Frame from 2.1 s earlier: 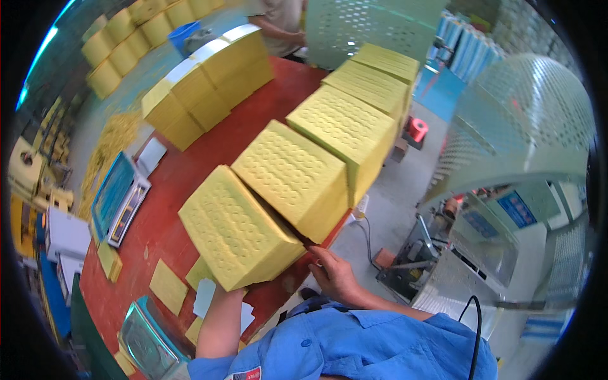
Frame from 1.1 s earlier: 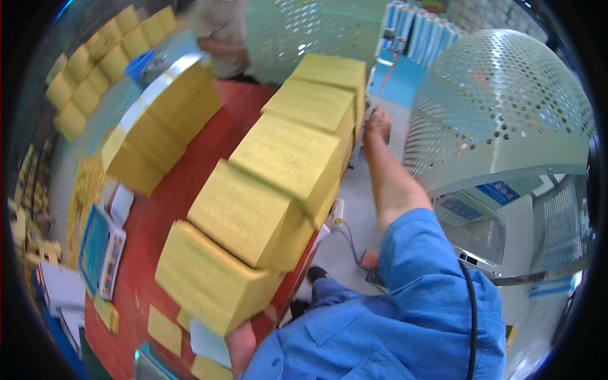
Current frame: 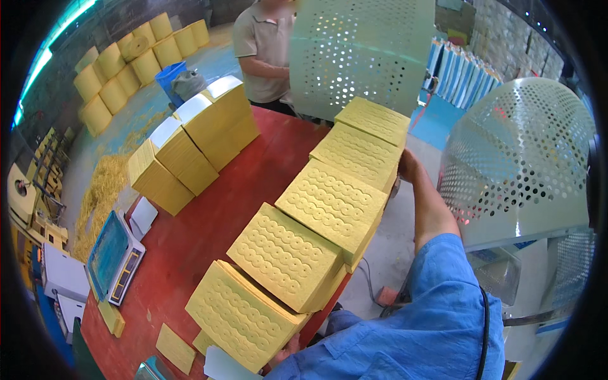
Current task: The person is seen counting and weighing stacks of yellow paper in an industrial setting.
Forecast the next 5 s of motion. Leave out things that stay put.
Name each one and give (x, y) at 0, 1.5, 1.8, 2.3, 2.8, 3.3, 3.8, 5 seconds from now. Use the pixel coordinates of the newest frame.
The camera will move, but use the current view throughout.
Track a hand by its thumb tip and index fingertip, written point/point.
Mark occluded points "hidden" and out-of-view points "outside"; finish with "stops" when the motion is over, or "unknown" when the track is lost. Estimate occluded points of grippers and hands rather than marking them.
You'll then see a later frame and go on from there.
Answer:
row of tall yellow paper stacks: (328, 209) (231, 171) (232, 164) (222, 171) stops
left hand: (294, 321)/(279, 307) (204, 253)/(197, 247) (202, 249)/(192, 243) (216, 265)/(192, 256) outside/(231, 376) outside outside outside
right hand: (395, 145)/(384, 146) (316, 110)/(312, 114) (317, 110)/(313, 113) (317, 140)/(308, 139) (295, 319)/(269, 317) outside outside unknown

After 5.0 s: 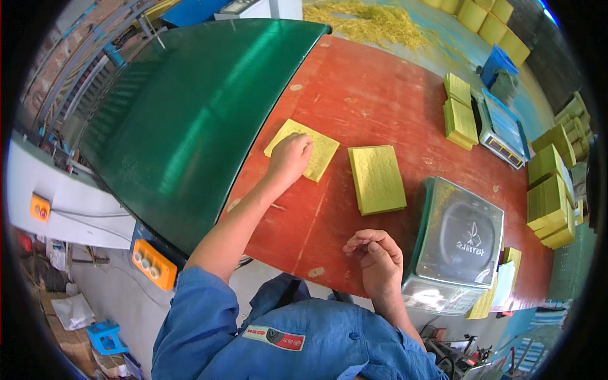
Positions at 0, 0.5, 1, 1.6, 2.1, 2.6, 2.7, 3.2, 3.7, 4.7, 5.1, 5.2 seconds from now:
thin yellow paper stack: (304, 149) (317, 216) (283, 253) (371, 166) (339, 196) (352, 232) (346, 229) (338, 209) hidden hidden hidden hidden
thick yellow paper stack: (377, 179) (377, 179) (377, 179) (377, 179) (377, 179) (377, 179) (377, 179) (362, 204) (346, 230) (351, 259) stops
left hand: (309, 148)/(308, 141) (310, 198)/(322, 176) (265, 273)/(270, 273) (360, 170)/(359, 174) (313, 188)/(309, 191) (328, 205)/(344, 193) (335, 193)/(348, 166) (324, 203)/(321, 201) (324, 224)/(321, 208) (328, 267)/(331, 224) (325, 261)/(332, 223) (323, 259)/(336, 228)
right hand: (370, 246)/(360, 236) (328, 213)/(336, 193) (301, 261)/(305, 241) (391, 176)/(417, 170) (348, 231)/(365, 216) (362, 235)/(378, 216) (373, 236)/(377, 229) (340, 247)/(336, 246) (341, 255)/(355, 256) (354, 275)/(379, 244) (349, 271)/(381, 241) (349, 271)/(375, 246)

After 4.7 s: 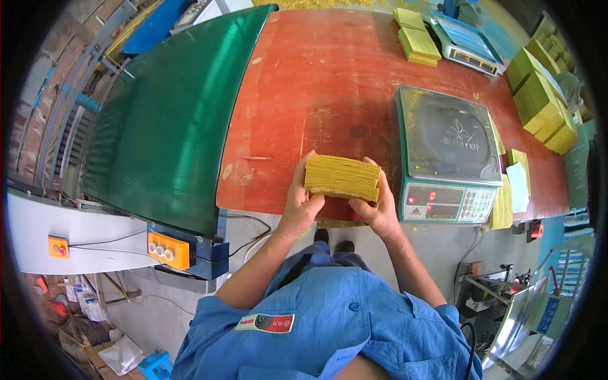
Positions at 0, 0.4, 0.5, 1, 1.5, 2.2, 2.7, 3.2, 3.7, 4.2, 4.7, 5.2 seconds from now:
thick yellow paper stack: (342, 179) (342, 183) (340, 186) (309, 175) (461, 184) (495, 154) (489, 207) (489, 214) (498, 205) (502, 192) (501, 199) (503, 203)
white paper sheets: (518, 187) (518, 187) (518, 187) (518, 187) (518, 187) (534, 199) stops
medium yellow paper stack: (502, 204) (502, 204) (502, 204) (502, 204) (502, 204) (502, 204) (507, 203) (515, 192) (523, 181) (520, 177) hidden hidden
left hand: (323, 195)/(313, 152) (320, 193)/(315, 153) (319, 191)/(320, 157) (288, 198)/(295, 163) (464, 191)/(461, 175) (509, 168)/(495, 148) (494, 205)/(485, 196) (492, 213)/(487, 204) (504, 208)/(497, 186) (506, 208)/(502, 179) (503, 218)/(504, 186) (509, 218)/(508, 170)
right hand: (352, 198)/(366, 160) (346, 195)/(368, 158) (346, 196)/(364, 164) (339, 205)/(348, 174) (518, 199)/(532, 198) (538, 206)/(539, 202) (494, 226)/(489, 231) (504, 228)/(492, 228) (510, 229)/(508, 211) (509, 216)/(515, 192) (511, 217)/(517, 187) (510, 211)/(520, 188)

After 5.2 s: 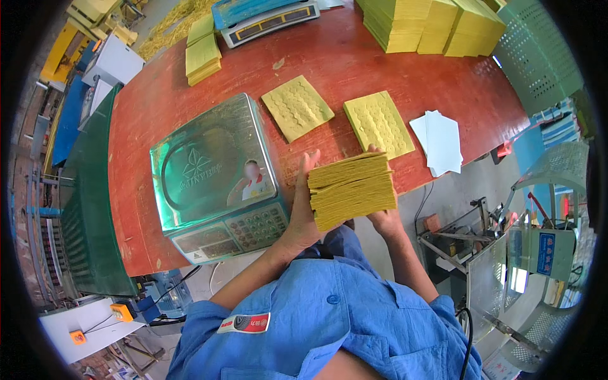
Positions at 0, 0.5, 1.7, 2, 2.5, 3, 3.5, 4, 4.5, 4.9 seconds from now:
thick yellow paper stack: (351, 189) (346, 178) (349, 174) (350, 166) (339, 164) (349, 169) (347, 172) (348, 177) (324, 196) (347, 184)
thin yellow paper stack: (378, 124) (378, 124) (378, 124) (378, 124) (378, 124) (378, 124) (378, 124) (378, 124) (374, 130) (378, 158)
left hand: (353, 215)/(307, 156) (353, 203)/(296, 157) (354, 199)/(299, 149) (353, 195)/(305, 149) (343, 199)/(288, 155) (354, 201)/(291, 148) (354, 210)/(293, 152) (345, 201)/(318, 152) (327, 218)/(300, 186) (322, 178)/(323, 170)
right hand: (364, 197)/(382, 153) (378, 195)/(380, 141) (394, 160)/(395, 157) (389, 148)/(392, 146) (372, 166)/(368, 154) (376, 171)/(367, 164) (366, 169)/(359, 159) (393, 138)/(365, 133) (395, 139)/(404, 118) (389, 197)/(403, 177)

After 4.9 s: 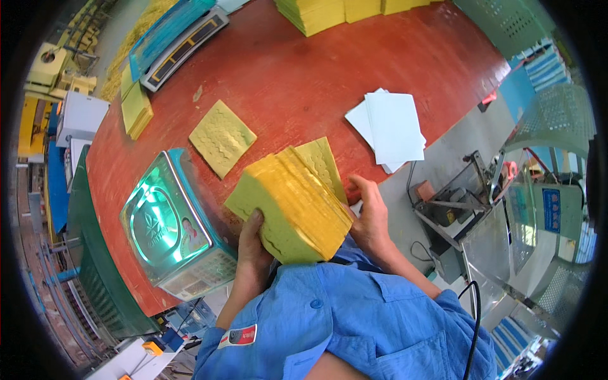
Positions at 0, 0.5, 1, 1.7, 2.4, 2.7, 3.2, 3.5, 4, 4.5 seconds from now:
thick yellow paper stack: (288, 206) (295, 212) (280, 204) (267, 165) (266, 158) (267, 161) (288, 165) (281, 179) (297, 196) (300, 199)
thin yellow paper stack: (320, 165) (321, 166) (337, 191) (286, 189) hidden hidden hidden hidden hidden hidden
left hand: (255, 213)/(263, 195) (270, 208)/(278, 196) (246, 206)/(262, 192) (269, 185)/(237, 165) (284, 203)/(205, 178) (287, 205)/(236, 172) (274, 202)/(239, 175) (256, 189)/(241, 167) (260, 202)/(258, 182) (262, 211)/(277, 185)
right hand: (339, 207)/(352, 181) (342, 212)/(344, 213) (354, 220)/(356, 199) (312, 201)/(308, 181) (314, 180)/(314, 153) (328, 110)/(305, 94) (328, 139)/(306, 147) (320, 149)/(303, 151) (328, 162)/(324, 150) (332, 177)/(322, 157)

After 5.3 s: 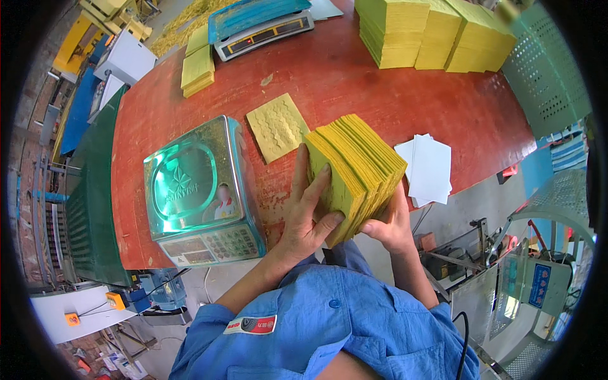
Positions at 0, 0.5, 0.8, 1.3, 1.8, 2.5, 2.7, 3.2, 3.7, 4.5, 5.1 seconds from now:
thick yellow paper stack: (353, 176) (358, 177) (367, 177) (379, 180) (331, 199) (331, 209) (329, 198) (333, 198) (343, 174) (340, 177) (355, 186)
left hand: (346, 214)/(331, 164) (404, 216)/(408, 181) (413, 216)/(416, 179) (361, 183)/(346, 132) (298, 198)/(317, 192) (308, 206)/(322, 198) (314, 214)/(306, 187) (328, 214)/(291, 162) (335, 204)/(301, 155) (325, 191)/(325, 182) (290, 146)/(288, 144)
right hand: (367, 227)/(376, 161) (402, 195)/(386, 158) (406, 179)/(387, 153) (397, 179)/(377, 164) (362, 189)/(357, 164) (367, 203)/(372, 169) (375, 226)/(375, 164) (347, 210)/(366, 155) (344, 205)/(356, 155) (356, 176)/(363, 159) (373, 188)/(379, 164)

